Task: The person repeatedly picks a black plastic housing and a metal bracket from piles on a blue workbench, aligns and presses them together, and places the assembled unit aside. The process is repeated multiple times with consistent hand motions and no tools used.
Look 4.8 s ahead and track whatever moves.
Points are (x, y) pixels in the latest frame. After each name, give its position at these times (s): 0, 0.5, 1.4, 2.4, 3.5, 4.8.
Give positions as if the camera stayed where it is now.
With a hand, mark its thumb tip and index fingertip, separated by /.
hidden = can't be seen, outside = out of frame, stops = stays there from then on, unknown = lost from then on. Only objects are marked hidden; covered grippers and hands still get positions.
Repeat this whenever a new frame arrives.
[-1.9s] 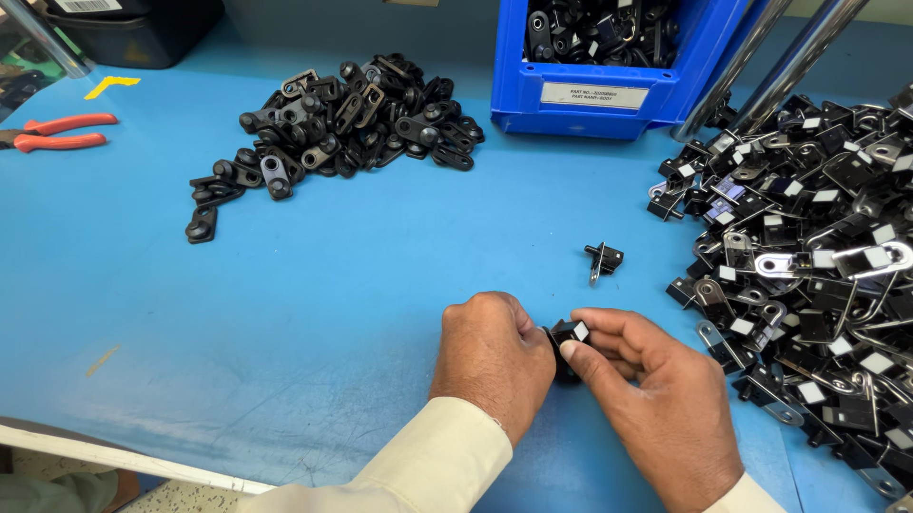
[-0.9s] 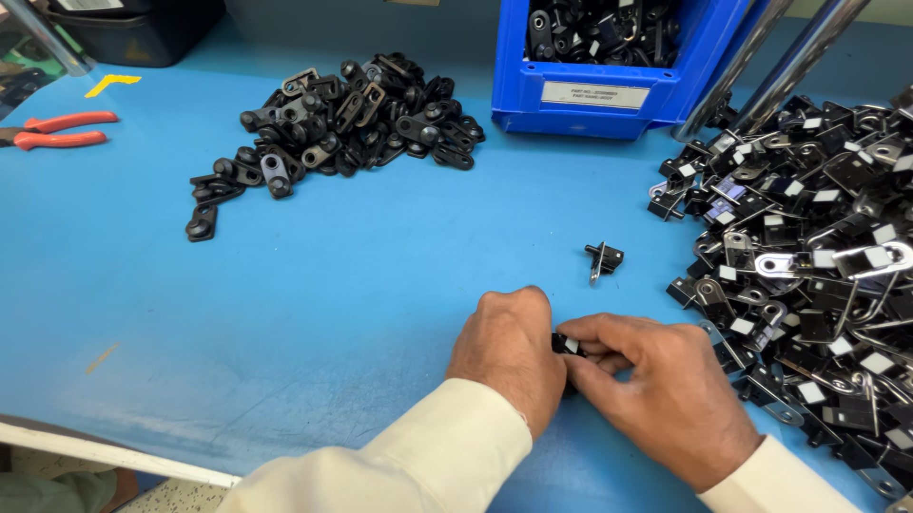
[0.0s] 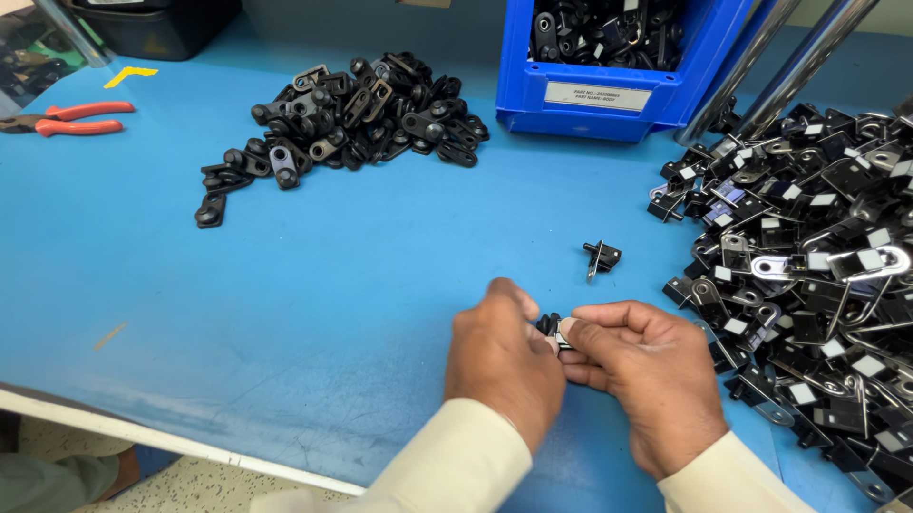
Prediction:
metal bracket with black switch body and white cap: (562, 333) (555, 324) (534, 302) (539, 299) (574, 328) (624, 24)
black oval plastic housing: (548, 326) (540, 324) (533, 306) (543, 298) (566, 321) (614, 26)
left hand: (536, 337)/(528, 317) (555, 344)/(540, 302) (542, 316)/(528, 287) (546, 308)/(519, 285) (571, 321)/(555, 307) (492, 330)/(491, 313)
right hand: (576, 325)/(571, 321) (581, 310)/(580, 290) (559, 329)/(546, 317) (573, 327)/(563, 327) (595, 325)/(581, 339) (647, 54)/(663, 32)

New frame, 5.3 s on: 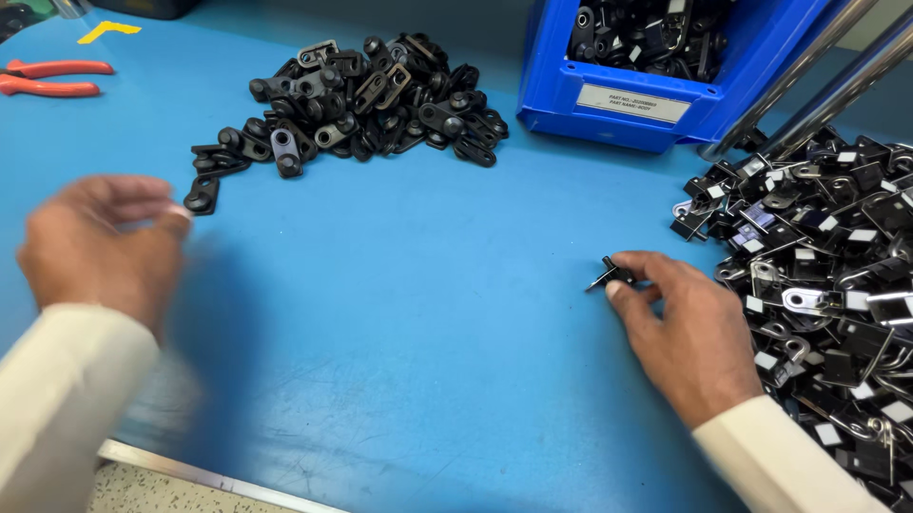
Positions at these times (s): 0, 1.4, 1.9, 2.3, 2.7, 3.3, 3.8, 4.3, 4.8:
metal bracket with black switch body and white cap: (613, 274) (581, 314) (568, 326) (553, 338) (546, 342) (556, 329) (544, 327) (546, 339) (550, 325)
black oval plastic housing: (201, 197) (485, 326) (529, 354) (547, 362) (535, 350) (533, 337) (531, 326) (536, 336) (545, 338)
left hand: (177, 217)/(157, 196) (486, 338)/(463, 320) (496, 341)/(496, 339) (519, 341)/(514, 355) (529, 348)/(509, 365) (545, 359)/(530, 349) (543, 345)/(510, 304) (537, 353)/(510, 296) (537, 376)/(523, 340)
right hand: (617, 295)/(624, 270) (564, 322)/(573, 295) (572, 345)/(575, 314) (546, 351)/(557, 316) (545, 359)/(544, 318) (551, 338)/(550, 314) (555, 319)/(548, 316) (548, 328)/(545, 317) (547, 322)/(538, 313)

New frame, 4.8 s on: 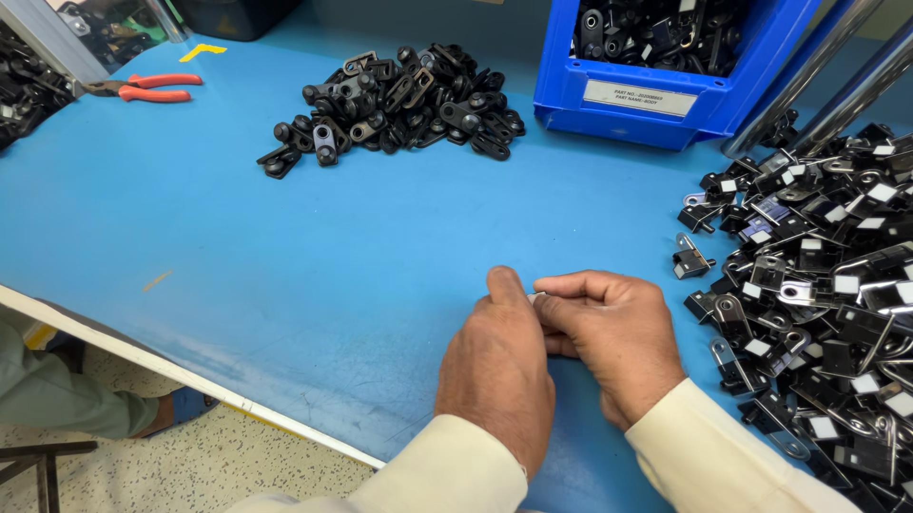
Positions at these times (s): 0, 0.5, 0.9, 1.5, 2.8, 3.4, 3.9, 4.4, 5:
metal bracket with black switch body and white cap: (536, 298) (544, 305) (562, 316) (541, 300) (583, 318) (581, 313) (590, 319) (572, 303) (586, 319)
black oval plastic housing: (526, 306) (531, 305) (558, 320) (544, 305) (578, 313) (572, 309) (592, 312) (570, 307) (579, 321)
left hand: (521, 345)/(510, 310) (552, 327)/(528, 282) (574, 335)/(562, 291) (547, 312)/(533, 277) (578, 303)/(564, 299) (571, 299)/(555, 295) (575, 301)/(572, 317) (556, 282)/(554, 302) (605, 331)/(573, 298)
right hand: (537, 298)/(533, 292) (581, 296)/(574, 287) (583, 311)/(580, 330) (571, 343)/(564, 337) (588, 322)/(589, 343) (611, 313)/(598, 320) (601, 316)/(590, 335) (599, 336)/(584, 336) (624, 312)/(608, 307)

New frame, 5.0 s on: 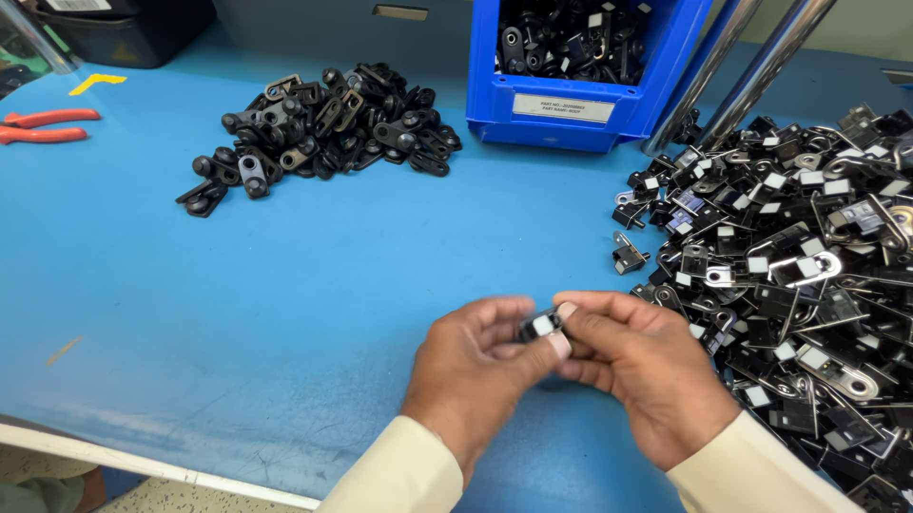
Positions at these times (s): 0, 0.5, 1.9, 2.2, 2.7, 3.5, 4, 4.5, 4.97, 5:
metal bracket with black switch body and white cap: (628, 255) (628, 255) (546, 255) (507, 273) (507, 273) (485, 287) (452, 311) (439, 318) (455, 306) (454, 305)
black oval plastic housing: (205, 201) (205, 201) (222, 212) (353, 248) (398, 306) (431, 324) (438, 333) (434, 328) (440, 307) (438, 305)
black oval plastic housing: (194, 192) (194, 192) (239, 210) (379, 263) (341, 267) stops
left hand: (561, 338)/(526, 307) (525, 349)/(521, 337) (231, 225)/(220, 208) (391, 274)/(383, 258) (442, 329)/(423, 271) (450, 327)/(433, 320) (438, 323)/(437, 336) (442, 327)/(436, 328) (448, 325)/(449, 316) (448, 324)/(450, 315)
right hand: (576, 314)/(560, 311) (572, 319)/(559, 330) (579, 278)/(585, 247) (589, 266)/(590, 242) (558, 300)/(532, 253) (500, 312)/(514, 276) (468, 330)/(483, 303) (464, 351)/(461, 310) (469, 325)/(476, 305) (468, 323)/(473, 306)

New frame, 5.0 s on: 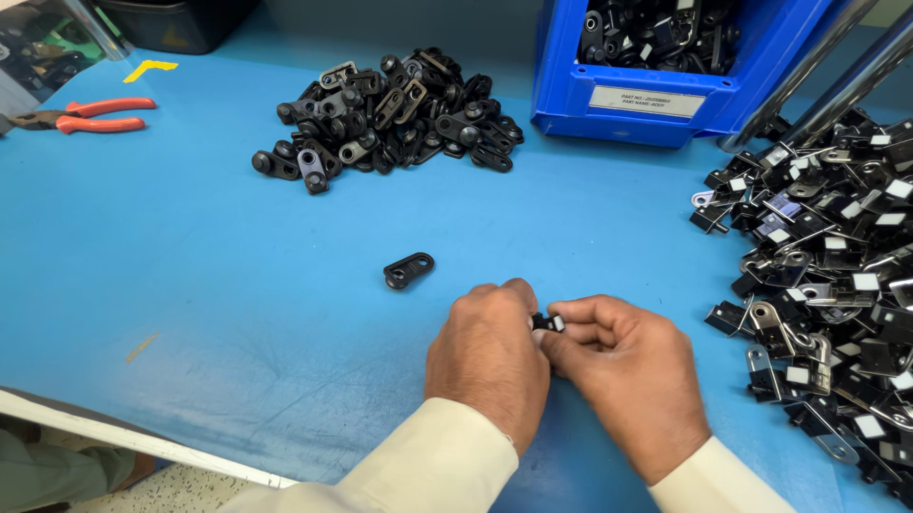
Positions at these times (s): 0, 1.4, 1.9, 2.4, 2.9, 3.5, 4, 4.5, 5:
metal bracket with black switch body and white cap: (549, 323) (572, 349) (594, 360) (585, 358) (588, 336) (576, 325) (577, 313) (612, 351) (617, 328)
black oval plastic housing: (536, 325) (551, 343) (564, 348) (559, 349) (563, 326) (557, 319) (564, 305) (590, 337) (589, 314)
left hand: (523, 333)/(523, 323) (551, 351)/(543, 312) (583, 362)/(567, 323) (570, 360)/(558, 318) (576, 342)/(558, 306) (571, 329)/(543, 297) (576, 319)/(544, 294) (580, 327)/(559, 318) (598, 318)/(576, 309)
right hand: (543, 333)/(544, 313) (579, 320)/(574, 338) (588, 327)/(585, 354) (587, 331)/(576, 352) (600, 338)/(591, 351) (591, 364)/(597, 344) (596, 335)/(585, 327) (612, 328)/(602, 345) (618, 326)/(603, 335)

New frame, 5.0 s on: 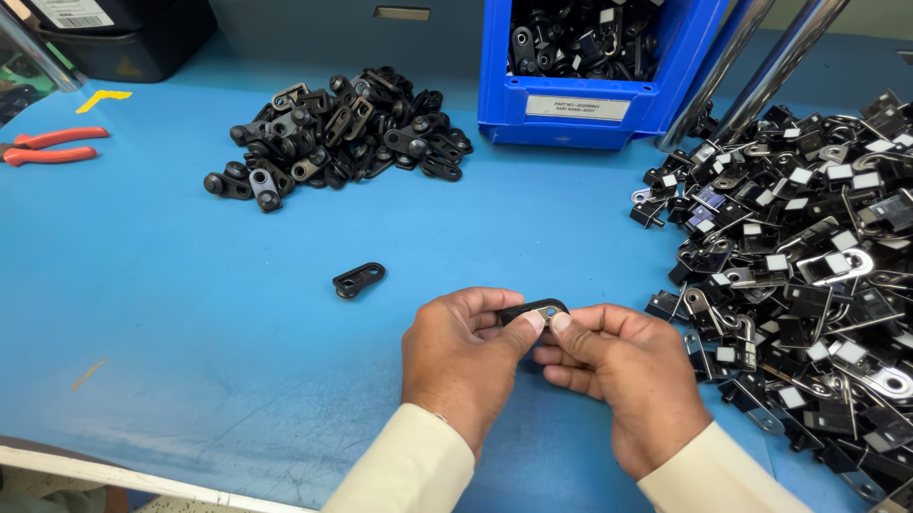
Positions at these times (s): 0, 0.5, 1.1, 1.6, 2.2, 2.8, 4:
black oval plastic housing: (534, 311) (553, 317) (535, 319) (542, 332) hidden hidden hidden
black oval plastic housing: (358, 279) (358, 279) (358, 279) (358, 279) (358, 279) (394, 290) (489, 327)
metal bracket with black switch body and white cap: (665, 306) (665, 306) (665, 306) (665, 306) (665, 306) (659, 305) (538, 331)
left hand: (536, 312)/(520, 306) (535, 311)/(532, 331) (543, 313)/(523, 327) (536, 346)/(527, 325) (360, 272)/(354, 251) (391, 303)/(398, 256) (475, 322)/(469, 319)
right hand: (564, 321)/(551, 330) (565, 328)/(555, 352) (579, 335)/(561, 335) (583, 331)/(566, 336) (623, 155)/(624, 152) (662, 319)/(663, 290) (539, 350)/(542, 326)

